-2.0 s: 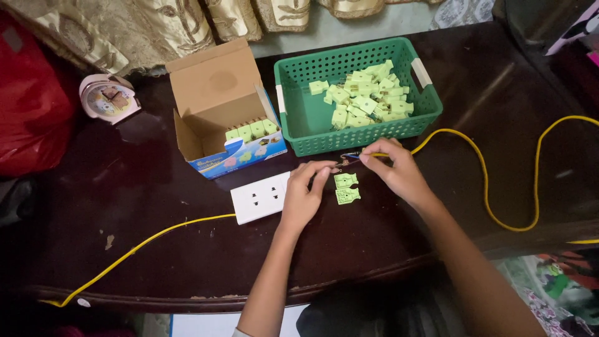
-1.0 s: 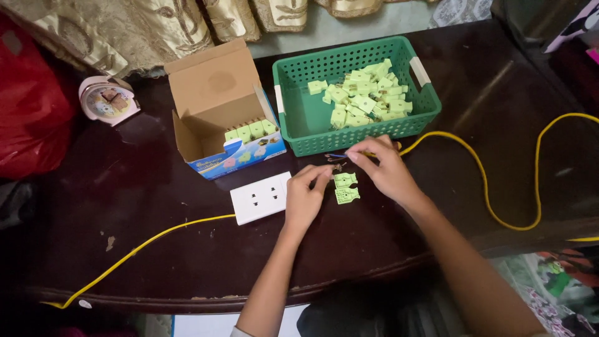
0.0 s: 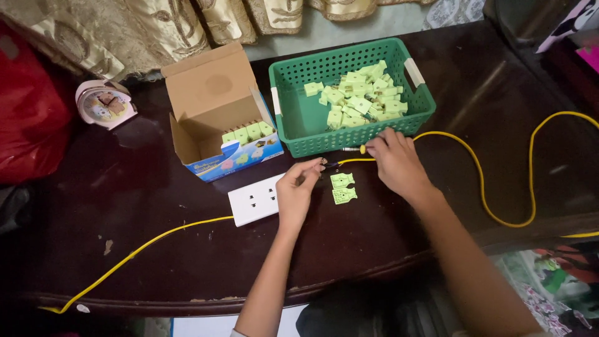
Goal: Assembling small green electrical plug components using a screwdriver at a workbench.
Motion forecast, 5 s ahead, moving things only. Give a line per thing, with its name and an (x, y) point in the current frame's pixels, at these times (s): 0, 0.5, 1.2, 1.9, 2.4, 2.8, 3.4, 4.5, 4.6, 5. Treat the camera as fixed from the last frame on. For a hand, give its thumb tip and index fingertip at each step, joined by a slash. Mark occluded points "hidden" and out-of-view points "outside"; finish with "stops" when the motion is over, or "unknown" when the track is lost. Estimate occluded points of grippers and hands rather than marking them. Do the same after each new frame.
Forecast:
screwdriver with red and yellow handle: (364, 149) (371, 159) (352, 168) (353, 162) (356, 166) (351, 164) (355, 170) (346, 167) (353, 169) (355, 170)
right hand: (370, 153)/(372, 151) (374, 158)/(378, 160) (346, 179)/(344, 163) (347, 167)/(343, 155) (350, 177)/(353, 161) (349, 168)/(346, 161) (345, 183)/(353, 164) (346, 168)/(343, 166) (343, 183)/(345, 162) (346, 181)/(353, 165)

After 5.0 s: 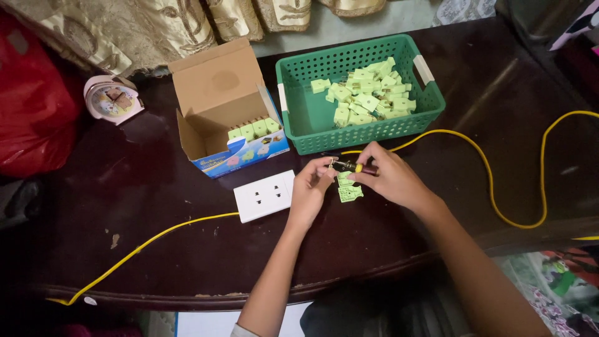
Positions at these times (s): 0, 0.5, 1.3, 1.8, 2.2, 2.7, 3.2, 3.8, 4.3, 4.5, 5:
screwdriver with red and yellow handle: (361, 168) (351, 165) (362, 169) (349, 165) (360, 171) (360, 170) (359, 168) (358, 168) (354, 170) (351, 169) (360, 168)
right hand: (352, 179)/(359, 163) (354, 166)/(351, 163) (352, 180)/(361, 165) (353, 164)/(349, 162) (349, 185)/(352, 158) (349, 181)/(360, 168) (348, 177)/(350, 161) (351, 175)/(355, 171) (356, 163)/(356, 174) (355, 166)/(357, 176) (355, 176)/(355, 169)

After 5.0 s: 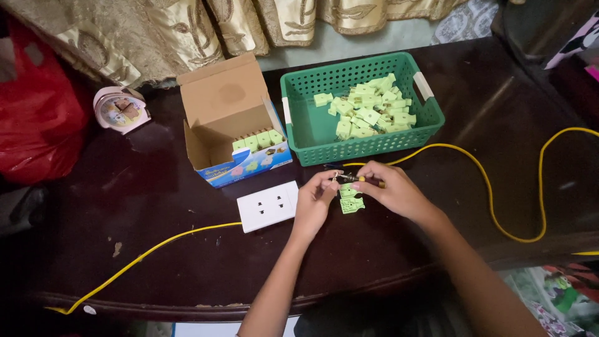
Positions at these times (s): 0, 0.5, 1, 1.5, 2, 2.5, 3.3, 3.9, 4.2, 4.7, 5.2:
small metal plug pin: (335, 176) (335, 176) (336, 177) (335, 172) (344, 199) stops
small metal plug pin: hidden hidden hidden hidden (327, 186) (327, 186) (327, 186) (325, 187) (329, 176) (335, 169) (329, 166)
left hand: (336, 184)/(340, 172) (335, 184)/(339, 172) (336, 185)/(340, 173) (334, 180)/(332, 170) (334, 204)/(346, 200) (332, 206)/(343, 207) (330, 203)/(339, 200) (320, 191)/(319, 192) (318, 185)/(321, 182) (333, 178)/(333, 169) (326, 175)/(323, 163)
right hand: (357, 187)/(357, 179) (356, 188)/(357, 179) (362, 174)/(369, 192) (363, 170)/(365, 180) (370, 163)/(367, 173) (368, 166)/(367, 175) (367, 166)/(364, 174) (363, 170)/(361, 174) (358, 186)/(361, 171) (356, 184)/(357, 171) (357, 184)/(356, 172)

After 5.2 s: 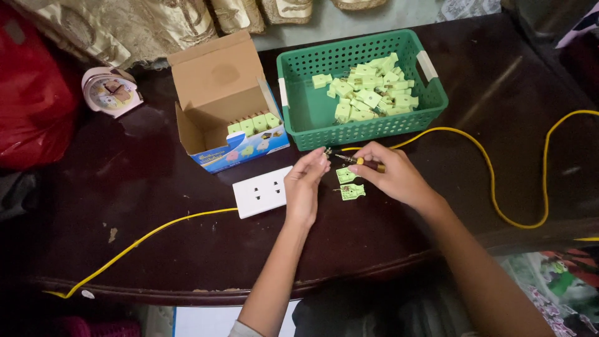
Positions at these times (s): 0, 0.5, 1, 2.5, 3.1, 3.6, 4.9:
small metal plug pin: (328, 152) (331, 153) (330, 156) (332, 162) stops
left hand: (325, 161)/(322, 148) (328, 162)/(327, 151) (332, 168)/(329, 153) (332, 170)/(333, 159) stops

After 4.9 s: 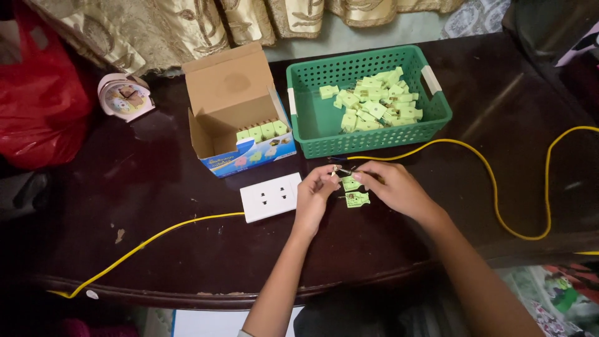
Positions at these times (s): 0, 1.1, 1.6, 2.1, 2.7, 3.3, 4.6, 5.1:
right hand: (356, 177)/(352, 175) (357, 176)/(354, 170) (355, 185)/(356, 174) (357, 189)/(361, 170) (358, 174)/(355, 167) (356, 184)/(358, 174) stops

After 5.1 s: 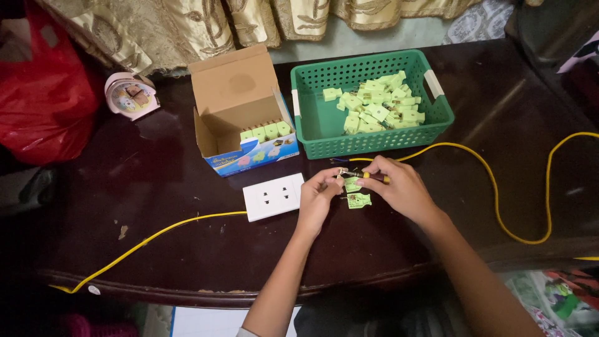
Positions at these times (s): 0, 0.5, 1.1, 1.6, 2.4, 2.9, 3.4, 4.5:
screwdriver with red and yellow handle: (369, 176) (371, 172) (389, 167) (387, 174) (403, 173) stops
small metal plug pin: (341, 172) (339, 169) (350, 172) (342, 185) (347, 199) stops
left hand: (342, 182)/(344, 171) (340, 178)/(343, 170) (345, 178)/(345, 173) (335, 189)/(341, 182) (341, 205)/(349, 207) (343, 205)/(350, 207) (336, 204)/(344, 197) (356, 213)/(348, 198)
right hand: (360, 185)/(366, 175) (362, 181)/(367, 169) (380, 170)/(388, 165) (367, 177)/(372, 169) (360, 204)/(360, 192) (359, 211)/(359, 194) (358, 211)/(358, 196) (361, 182)/(357, 176)

